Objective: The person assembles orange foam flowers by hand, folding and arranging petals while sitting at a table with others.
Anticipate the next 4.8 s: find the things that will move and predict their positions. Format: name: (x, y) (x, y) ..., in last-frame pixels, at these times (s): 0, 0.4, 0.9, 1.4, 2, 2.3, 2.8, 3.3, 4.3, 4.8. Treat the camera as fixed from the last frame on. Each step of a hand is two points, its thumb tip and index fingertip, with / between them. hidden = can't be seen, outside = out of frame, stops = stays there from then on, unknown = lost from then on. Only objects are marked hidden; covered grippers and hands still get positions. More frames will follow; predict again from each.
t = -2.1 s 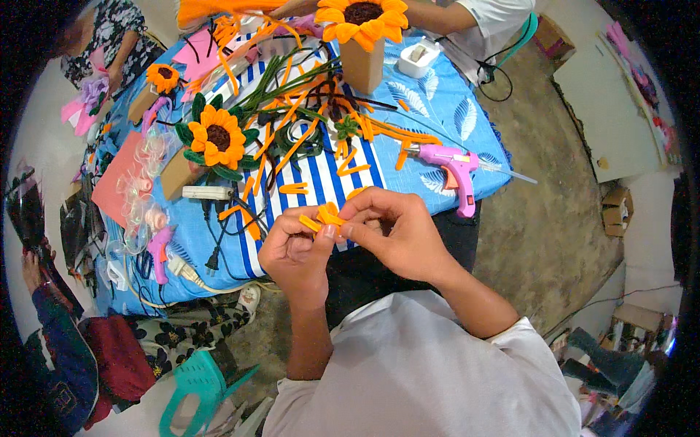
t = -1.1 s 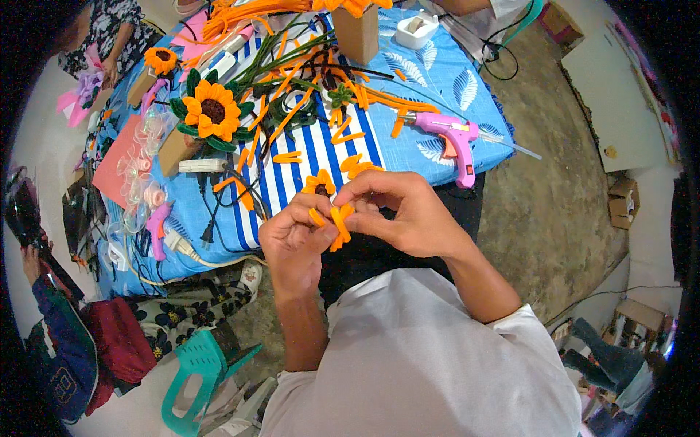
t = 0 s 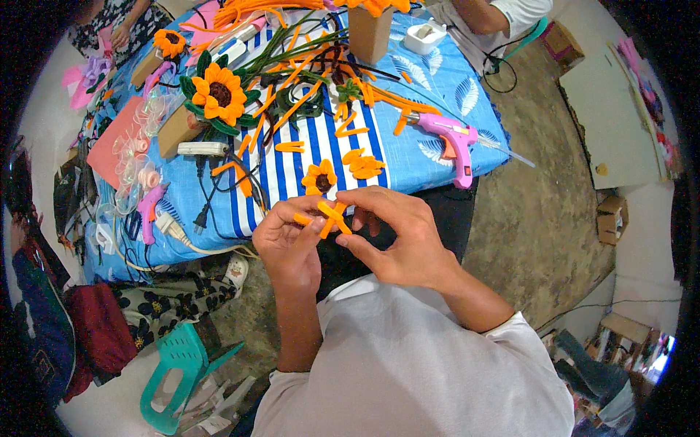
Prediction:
orange pipe-cleaner petal: (330, 217) (330, 214) (332, 217) (333, 219) (341, 216) (342, 216) (346, 220) (343, 222) (319, 210) (316, 207)
left hand: (322, 220)/(312, 219) (320, 215)/(307, 217) (317, 218)/(307, 218) (318, 218)/(313, 218) (329, 216)/(319, 215) (332, 216)/(319, 214) (338, 224)/(323, 217) (343, 220)/(323, 218) (329, 215)/(321, 201) (324, 206)/(316, 197)
right hand: (344, 244)/(342, 197) (344, 238)/(345, 187) (353, 227)/(354, 202) (357, 224)/(359, 214) (351, 244)/(349, 198) (363, 236)/(357, 205) (368, 232)/(359, 214) (368, 225)/(364, 217) (345, 223)/(345, 213) (340, 222)/(337, 207)

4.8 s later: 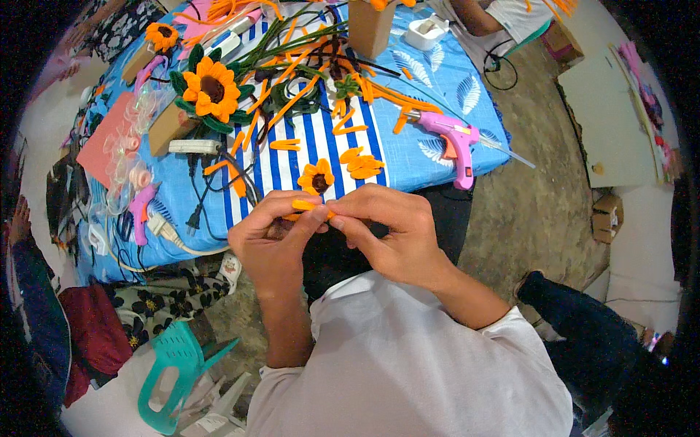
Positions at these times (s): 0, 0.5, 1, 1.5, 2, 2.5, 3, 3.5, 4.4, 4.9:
orange pipe-cleaner petal: (313, 210) (327, 224) (341, 203) (353, 229) (371, 222) (368, 226) (376, 226) (367, 229) (378, 216) (368, 226)
left hand: (322, 209)/(314, 199) (340, 232)/(329, 203) (343, 212)/(336, 206) (355, 229)/(353, 224) (364, 232)/(366, 224) (366, 232)/(359, 227) (366, 232)/(364, 227) (355, 232)/(353, 223) (362, 222)/(371, 224) (366, 228)/(364, 217)
right hand: (338, 226)/(335, 211) (344, 226)/(342, 224) (356, 213)/(354, 197) (377, 225)/(361, 217) (387, 231)/(382, 221) (386, 223)/(385, 218) (392, 228)/(382, 216) (373, 228)/(375, 215) (385, 225)/(386, 218) (380, 216)/(385, 212)

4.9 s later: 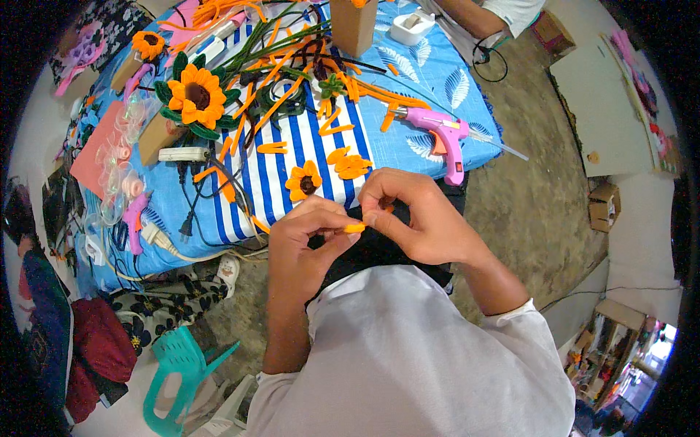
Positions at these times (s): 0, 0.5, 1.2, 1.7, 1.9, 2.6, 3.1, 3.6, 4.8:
orange pipe-cleaner petal: (357, 227) (345, 214) (339, 206) (343, 212) (344, 216) (347, 222) (349, 217) (340, 217) (336, 214)
left hand: (355, 230)/(352, 219) (346, 226)/(340, 205) (347, 220)/(345, 214) (343, 221)/(333, 221) (340, 225)/(335, 220) (338, 218)/(332, 216) (339, 226)/(336, 209) (337, 223)/(333, 214) (332, 211)/(327, 213)
right hand: (368, 217)/(372, 212) (359, 233)/(366, 222) (361, 222)/(366, 214) (370, 223)/(368, 216) (370, 223)/(368, 210) (357, 220)/(349, 219) (359, 216)/(355, 215) (349, 228)/(349, 218) (344, 222)/(343, 221)

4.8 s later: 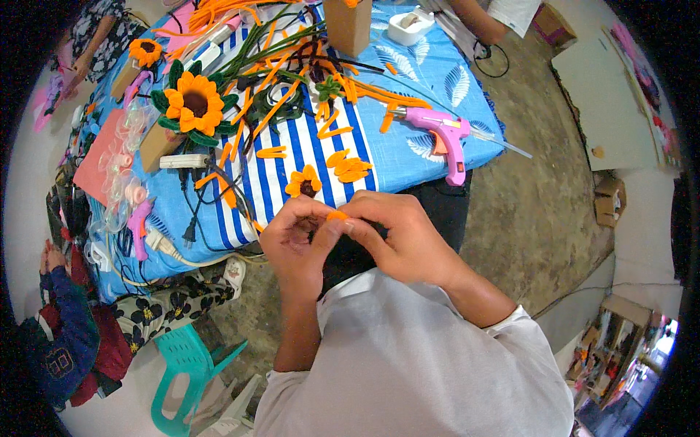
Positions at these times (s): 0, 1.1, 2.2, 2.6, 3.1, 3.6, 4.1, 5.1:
orange pipe-cleaner petal: (337, 217) (338, 219) (357, 176) (363, 161) (348, 178) (331, 195) (341, 227) (368, 231)
left hand: (333, 215)/(327, 217) (323, 218)/(322, 209) (366, 173)/(360, 169) (355, 184)/(357, 175) (318, 212)/(314, 201) (320, 201)/(316, 192) (346, 232)/(341, 222) (347, 228)/(346, 219)
right hand: (345, 226)/(344, 225) (347, 235)/(338, 204) (381, 196)/(386, 193) (371, 206)/(378, 196) (337, 221)/(330, 208) (350, 206)/(344, 191) (358, 221)/(361, 212) (369, 222)/(364, 229)

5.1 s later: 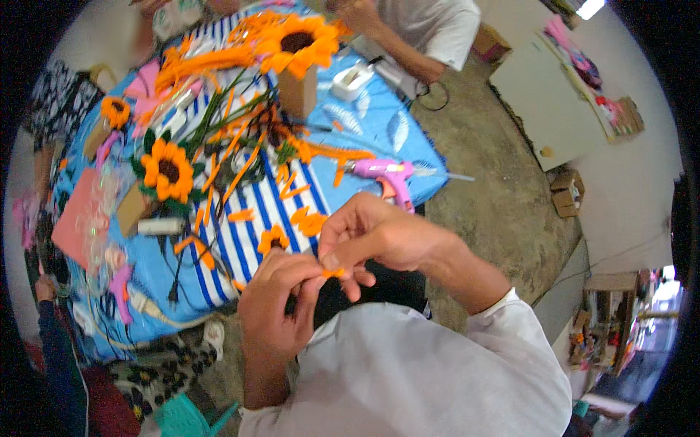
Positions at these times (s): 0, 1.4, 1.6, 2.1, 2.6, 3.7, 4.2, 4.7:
orange pipe-cleaner petal: (334, 273) (313, 254) (311, 254) (305, 253) (311, 268) (311, 277) (311, 286) (323, 270)
left hand: (316, 273)/(314, 266) (302, 262)/(301, 258) (304, 260)/(305, 257) (304, 258)/(302, 253) (298, 260)/(301, 263) (307, 278)/(311, 274) (310, 283)/(307, 284) (319, 271)/(317, 270)
right hand: (333, 265)/(330, 272) (319, 262)/(318, 261) (314, 255)/(318, 262) (319, 252)/(320, 256) (316, 274)/(314, 262) (324, 279)/(327, 273) (322, 288)/(324, 283) (334, 273)/(335, 267)

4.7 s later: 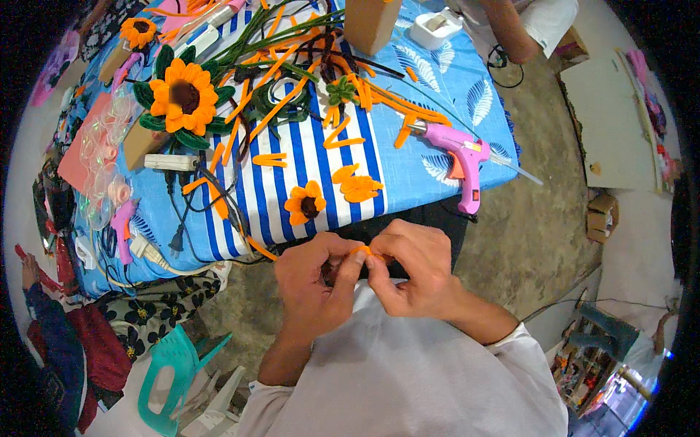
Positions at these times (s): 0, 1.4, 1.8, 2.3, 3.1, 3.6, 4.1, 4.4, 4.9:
orange pipe-cleaner petal: (362, 251) (363, 174) (347, 175) (334, 198) (343, 219) (345, 217) (346, 212) (347, 194) (356, 151)
small partly assembled orange sunflower: (307, 204) (305, 198) (297, 199) (295, 196) (319, 198) (323, 194) (327, 196) (318, 197) (305, 200)
left hand: (357, 251)/(356, 248) (308, 218)/(298, 193) (297, 213)/(283, 196) (302, 212)/(285, 195) (324, 223)/(317, 205) (322, 217)/(323, 201) (328, 222)/(327, 202) (316, 221)/(312, 200) (308, 223)/(297, 211)
right hand: (375, 257)/(379, 253) (369, 174)/(371, 166) (359, 177)/(361, 167) (346, 209)/(351, 195) (348, 229)/(345, 206) (361, 212)/(350, 196) (349, 214)/(344, 195) (361, 207)/(360, 193) (362, 211)/(368, 189)

